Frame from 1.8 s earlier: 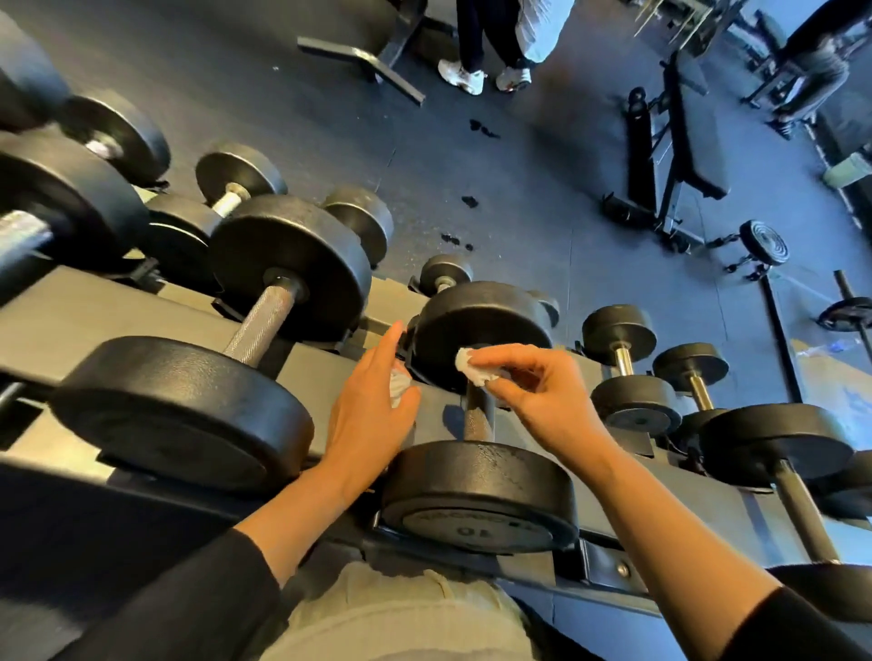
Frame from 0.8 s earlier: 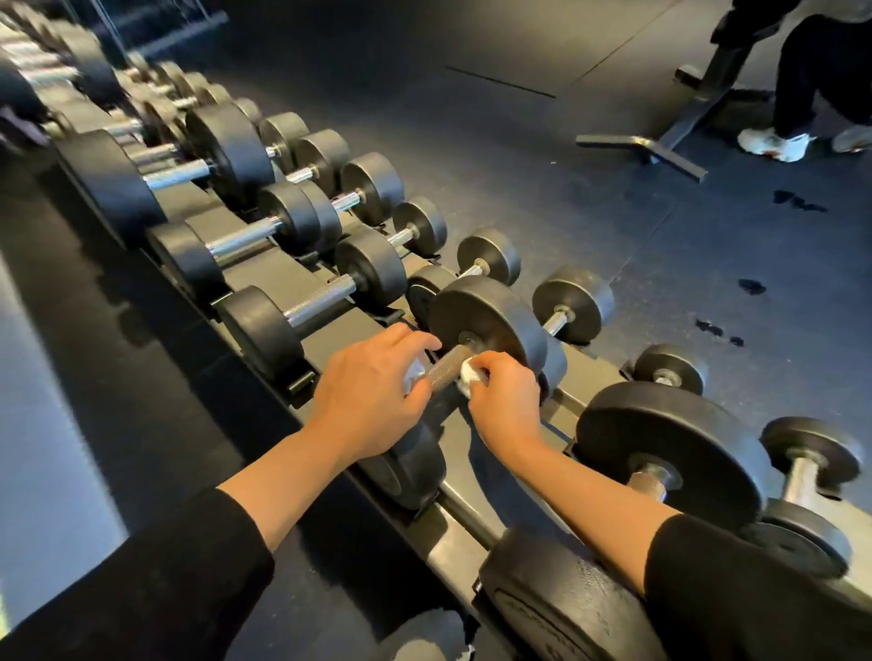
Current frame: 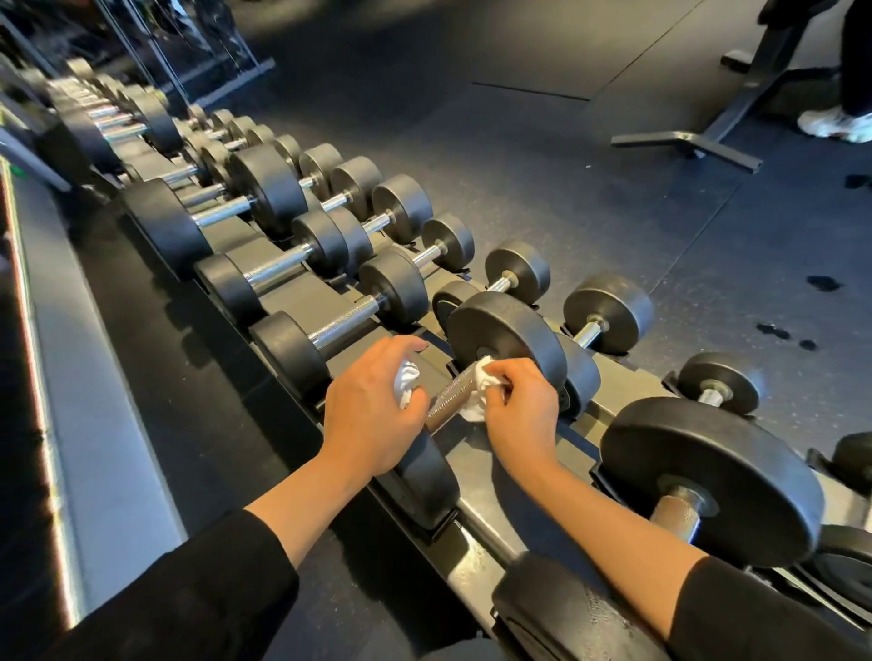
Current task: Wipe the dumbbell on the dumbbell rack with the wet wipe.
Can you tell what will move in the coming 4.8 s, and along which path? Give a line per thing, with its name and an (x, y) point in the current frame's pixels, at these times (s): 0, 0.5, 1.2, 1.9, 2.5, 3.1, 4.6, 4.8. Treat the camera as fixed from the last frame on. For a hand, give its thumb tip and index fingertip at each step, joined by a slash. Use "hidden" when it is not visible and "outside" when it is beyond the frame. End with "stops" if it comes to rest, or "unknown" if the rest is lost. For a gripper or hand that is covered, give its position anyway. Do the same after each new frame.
white wet wipe: (481, 387) (443, 426) (458, 374) (447, 376) (420, 399) (443, 380) (367, 325) (356, 326)
crumpled white wipe wad: (406, 382) (407, 380) (407, 353) (423, 380) (425, 380) (419, 379) (300, 310) (298, 311)
left hand: (422, 384)/(425, 342) (419, 386)/(427, 345) (408, 351)/(426, 325) (418, 387)/(434, 356) (417, 391)/(431, 365) (414, 384)/(432, 360) (303, 306)/(321, 303) (301, 304)/(320, 305)
right hand: (496, 383)/(484, 367) (440, 427)/(418, 413) (469, 380)/(451, 375) (453, 374)/(444, 366) (436, 408)/(417, 392) (449, 387)/(440, 371) (372, 322)/(364, 315) (358, 326)/(352, 321)

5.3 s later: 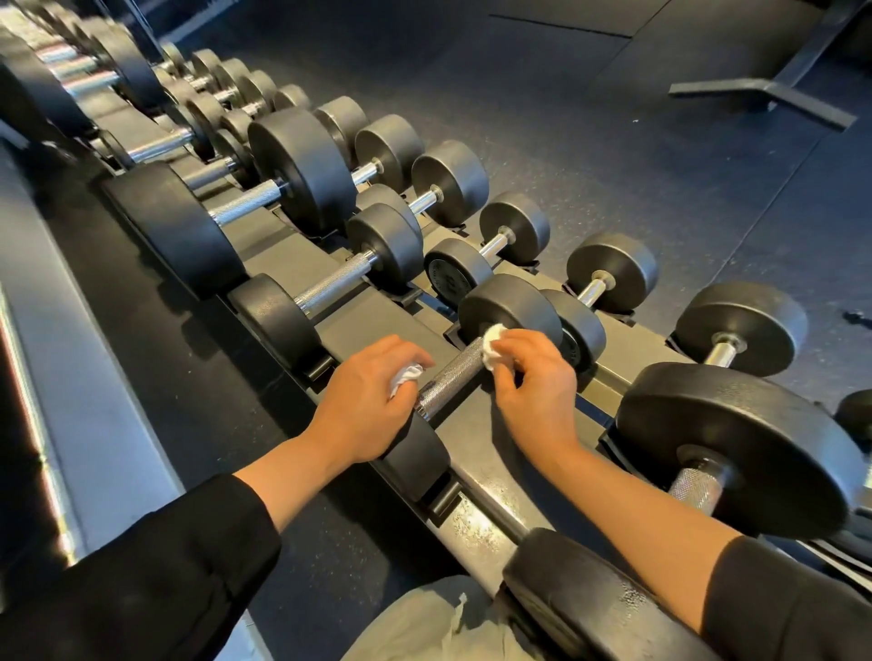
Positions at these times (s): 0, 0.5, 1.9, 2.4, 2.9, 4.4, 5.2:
white wet wipe: (493, 346) (434, 410) (438, 330) (437, 365) (427, 388) (371, 278) (320, 314)
crumpled white wipe wad: (406, 377) (405, 375) (429, 348) hidden hidden (288, 273) (281, 271)
left hand: (415, 372)/(430, 365) (412, 371)/(431, 363) (421, 352)/(435, 339) (425, 361)/(445, 318) (430, 366)/(445, 325) (297, 273)/(302, 242) (289, 272)/(300, 242)
right hand: (499, 363)/(492, 345) (434, 427)/(420, 415) (445, 336)/(433, 321) (446, 369)/(435, 358) (451, 388)/(420, 370) (378, 275)/(379, 274) (313, 318)/(306, 309)

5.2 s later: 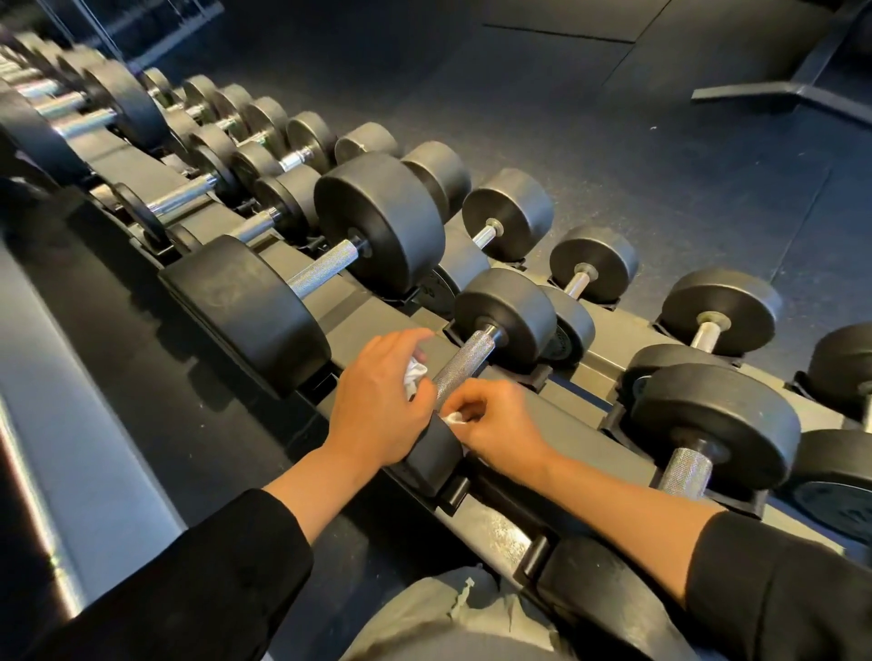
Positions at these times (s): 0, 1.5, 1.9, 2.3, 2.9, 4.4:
white wet wipe: (456, 420) (448, 384) (443, 355) (458, 351) (421, 370) (409, 285)
crumpled white wipe wad: (414, 375) (409, 355) (411, 338) (426, 350) (430, 356) (376, 299)
left hand: (427, 377)/(432, 334) (428, 360)/(433, 326) (413, 336)/(427, 317) (422, 362)/(428, 328) (423, 376)/(426, 334) (379, 299)/(386, 267)
right hand: (443, 423)/(441, 416) (461, 381)/(432, 373) (456, 359)/(438, 347) (450, 342)/(449, 344) (430, 378)/(416, 372) (417, 285)/(404, 270)

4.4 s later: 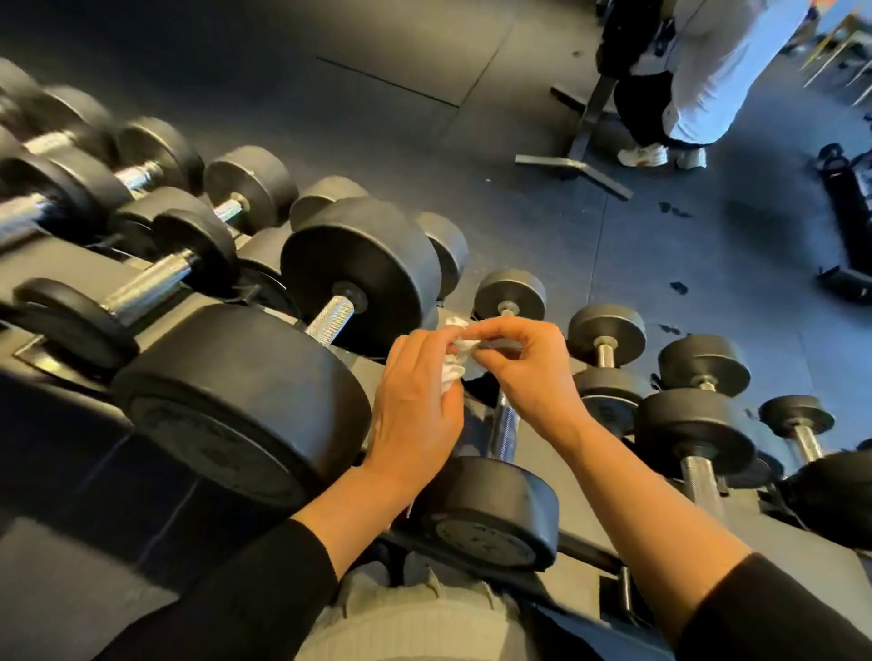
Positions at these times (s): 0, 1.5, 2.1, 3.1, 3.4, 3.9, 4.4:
white wet wipe: (467, 348) (322, 356) (329, 335) (311, 330) (318, 289) (289, 321) (301, 306)
crumpled white wipe wad: (451, 368) (288, 323) (283, 322) (236, 261) (258, 278) (283, 329) (292, 339)
left hand: (457, 368)/(459, 333) (338, 310)/(316, 295) (328, 308)/(311, 298) (268, 262)/(292, 244) (271, 281)/(291, 267) (281, 332)/(300, 308) (296, 346)/(309, 294)
right hand: (476, 347)/(461, 332) (321, 371)/(314, 363) (328, 343)/(316, 330) (326, 341)/(296, 327) (329, 309)/(306, 299) (313, 335)/(275, 327) (301, 326)/(290, 322)

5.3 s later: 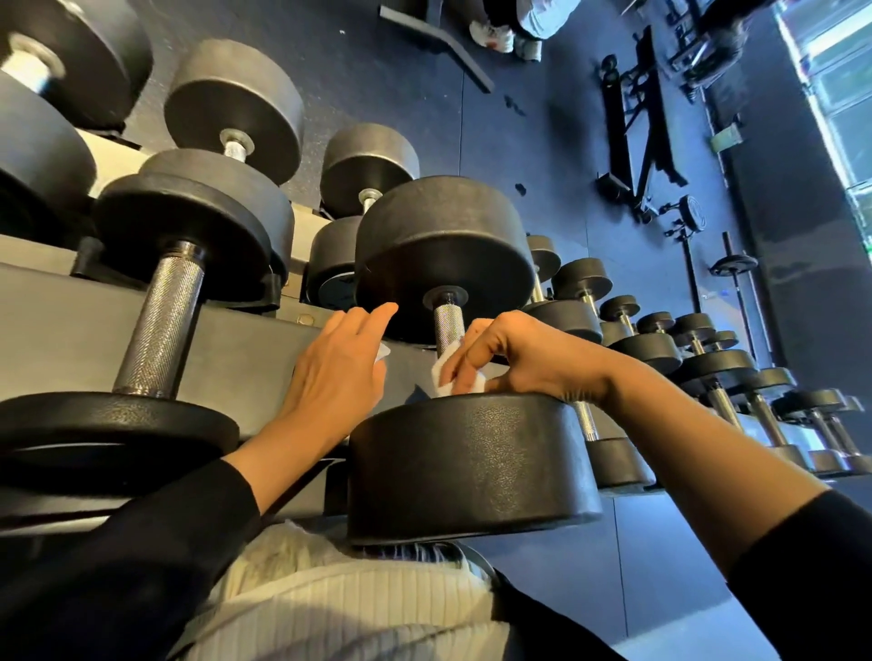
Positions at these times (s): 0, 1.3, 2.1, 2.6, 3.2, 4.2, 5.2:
white wet wipe: (454, 372) (216, 285) (186, 382) (168, 285) (150, 256) (81, 260) (117, 353)
crumpled white wipe wad: (381, 352) (135, 325) (76, 338) (69, 332) (58, 318) hidden hidden
left hand: (379, 358)/(389, 300) (124, 331)/(130, 249) (88, 326)/(98, 262) (73, 318)/(89, 263) (63, 296)/(102, 266) (57, 345)/(81, 286) (60, 364)/(91, 286)
right hand: (467, 399)/(446, 391) (218, 284)/(216, 285) (171, 393)/(170, 384) (184, 327)/(155, 309) (174, 293)/(119, 255) (116, 278)/(62, 254) (108, 380)/(63, 353)

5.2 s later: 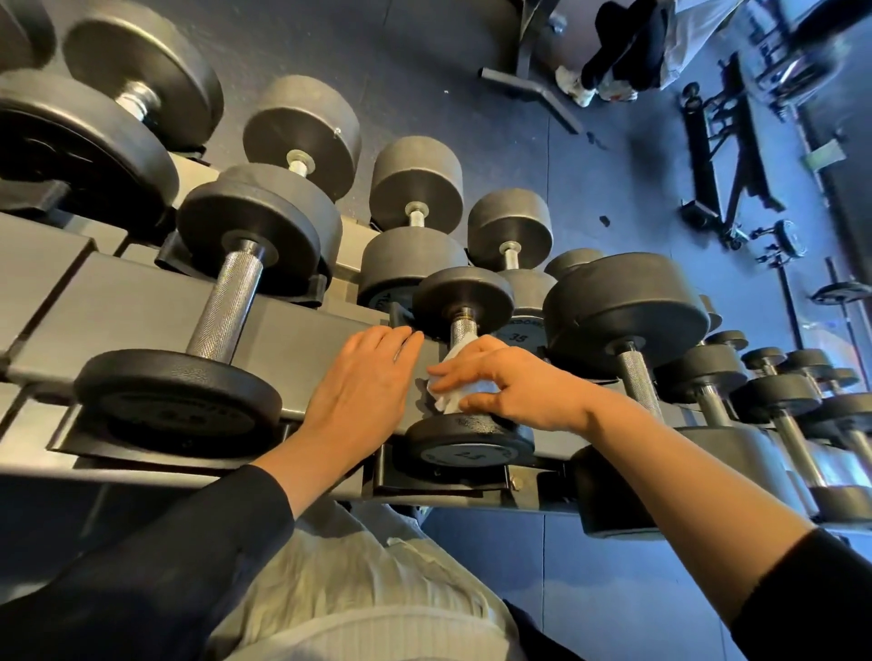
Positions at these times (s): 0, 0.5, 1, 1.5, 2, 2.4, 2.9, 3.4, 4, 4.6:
white wet wipe: (458, 386) (451, 354) (467, 373) (407, 308) (293, 281) (274, 287) (257, 355) (255, 284) (247, 355) (211, 284)
crumpled white wipe wad: hidden hidden hidden (371, 323) (186, 328) (187, 322) (185, 319) (181, 318) (181, 306) (85, 280)
left hand: (391, 389)/(409, 337) (385, 391)/(408, 342) (381, 386)/(406, 340) (392, 317)/(366, 236) (230, 308)/(191, 263) (225, 300)/(187, 241) (222, 304)/(188, 244) (214, 306)/(185, 246) (194, 298)/(187, 254) (103, 275)/(101, 202)
right hand: (456, 403)/(424, 384) (447, 358)/(429, 335) (467, 394)/(440, 375) (408, 313)/(379, 292) (288, 279)/(277, 272) (265, 291)/(257, 277) (243, 365)/(238, 353) (260, 295)/(236, 278) (247, 366)/(219, 356) (231, 290)/(183, 272)

